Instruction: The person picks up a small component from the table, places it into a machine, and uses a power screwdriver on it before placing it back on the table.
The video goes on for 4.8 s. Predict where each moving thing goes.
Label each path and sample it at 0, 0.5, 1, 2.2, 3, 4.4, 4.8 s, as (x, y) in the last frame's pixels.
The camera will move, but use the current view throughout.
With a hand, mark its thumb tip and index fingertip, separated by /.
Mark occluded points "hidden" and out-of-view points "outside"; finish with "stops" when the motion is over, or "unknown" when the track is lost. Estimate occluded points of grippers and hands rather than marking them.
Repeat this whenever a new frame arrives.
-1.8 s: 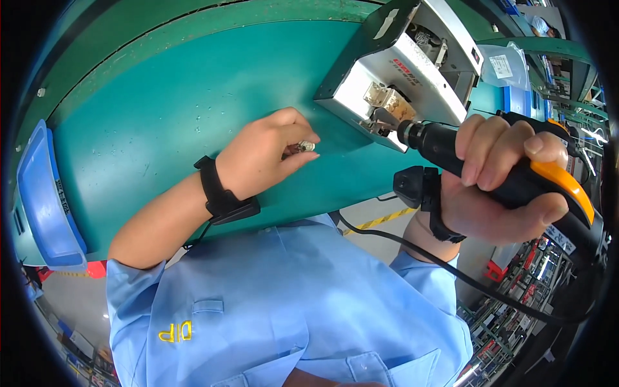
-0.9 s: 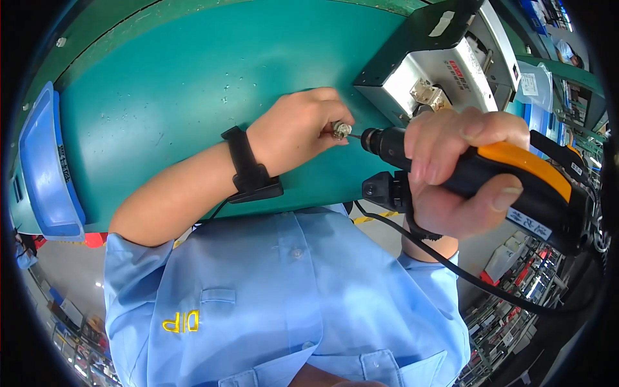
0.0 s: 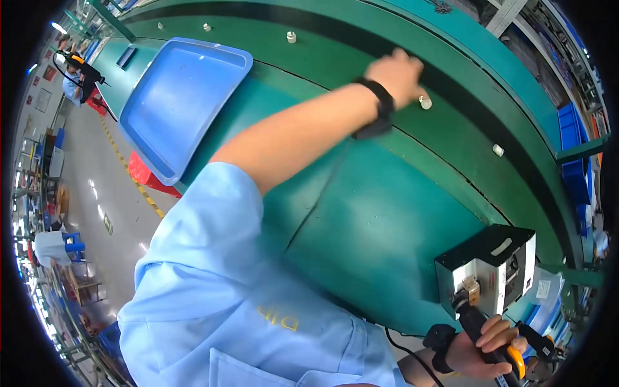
black and orange power screwdriver: (491, 341) (496, 360) (502, 344) (475, 317) (503, 333) (481, 354) (486, 357)
small white cylindrical component: (425, 102) (508, 182) stops
small white cylindrical component: (291, 37) (355, 136) (419, 277) (419, 280) (417, 280) (437, 164) (433, 103)
small white cylindrical component: (207, 27) (207, 27) (207, 27) (207, 27) (207, 27) (207, 27) (266, 82)
left hand: (419, 87)/(406, 69) (360, 73)/(361, 69) (403, 277)/(411, 274) (405, 284)/(415, 276) (400, 281)/(412, 277) (436, 178)/(437, 163) (305, 26)/(287, 24)
right hand: (504, 372)/(516, 346) outside/(523, 361) (514, 363)/(520, 327) (476, 323)/(473, 293) (525, 351)/(524, 316) outside/(514, 367) (500, 382)/(514, 350)

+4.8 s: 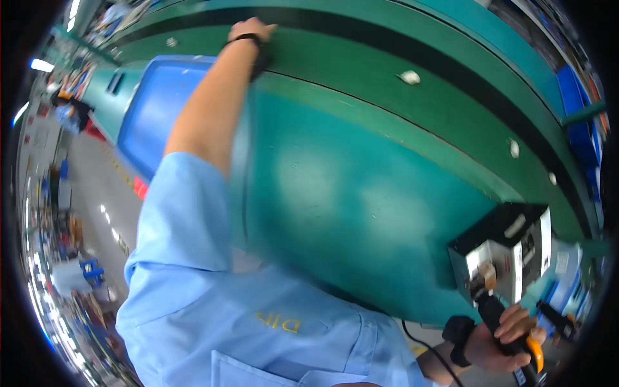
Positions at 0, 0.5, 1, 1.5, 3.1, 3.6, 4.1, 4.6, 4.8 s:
black and orange power screwdriver: (508, 334) (525, 332) (537, 300) (494, 313) (510, 307) (483, 314) (503, 341) (509, 329) (510, 339)
small white cylindrical component: (317, 119) (426, 243) (425, 259) (428, 267) (427, 262) (426, 263) (435, 191) (375, 51) (375, 51)
small white cylindrical component: (171, 42) (171, 42) (171, 42) (171, 42) (171, 42) (171, 42) (171, 42) (227, 82) (276, 120)
left hand: (268, 27)/(250, 28) (406, 233)/(420, 226) (412, 264)/(421, 256) (417, 269)/(427, 262) (414, 263)/(424, 257) (418, 267)/(428, 260) (430, 199)/(434, 188) (244, 22)/(228, 22) (230, 36)/(229, 35)
right hand: (524, 360)/(536, 324) (536, 364)/(548, 319) (562, 313)/(554, 281) (510, 339)/(504, 295) (541, 320)/(531, 284) (493, 336)/(491, 289) (515, 381)/(536, 344) (527, 357)/(538, 325) (518, 374)/(533, 336)

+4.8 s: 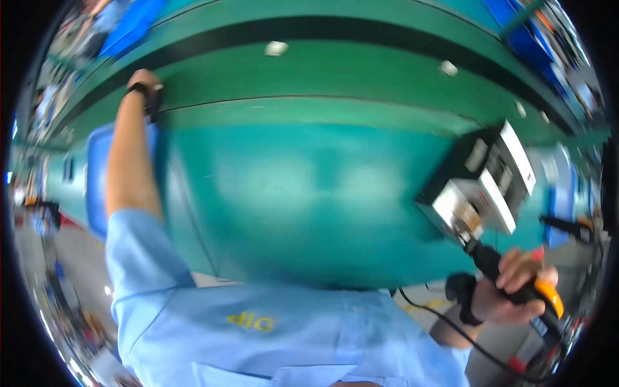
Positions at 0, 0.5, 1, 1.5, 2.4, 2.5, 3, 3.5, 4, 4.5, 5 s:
black and orange power screwdriver: (513, 281) (531, 276) (533, 234) (486, 261) (528, 280) (528, 273) (518, 239) (478, 262) (487, 258) (494, 235) (473, 240)
small white cylindrical component: (261, 154) (398, 225) (398, 231) (399, 231) (398, 229) (396, 230) (394, 229) (400, 230) (405, 232) (269, 54) (284, 56)
left hand: (163, 79)/(162, 78) (389, 225)/(397, 218) (397, 229)/(403, 223) (395, 237)/(403, 228) (397, 237)/(401, 227) (396, 238)/(401, 228) (390, 236)/(400, 227) (394, 238)/(403, 229) (397, 235)/(402, 225) (277, 68)/(262, 54) (316, 200)/(315, 173)
right hand: (537, 315)/(539, 269) (556, 304)/(552, 249) (566, 244)/(542, 211) (505, 280)/(480, 233) (554, 324)/(555, 268) (558, 309)/(553, 256) (559, 252)/(535, 215) (492, 288)/(479, 236) (506, 288)/(495, 243) (556, 280)/(563, 257) (526, 273)/(526, 230)

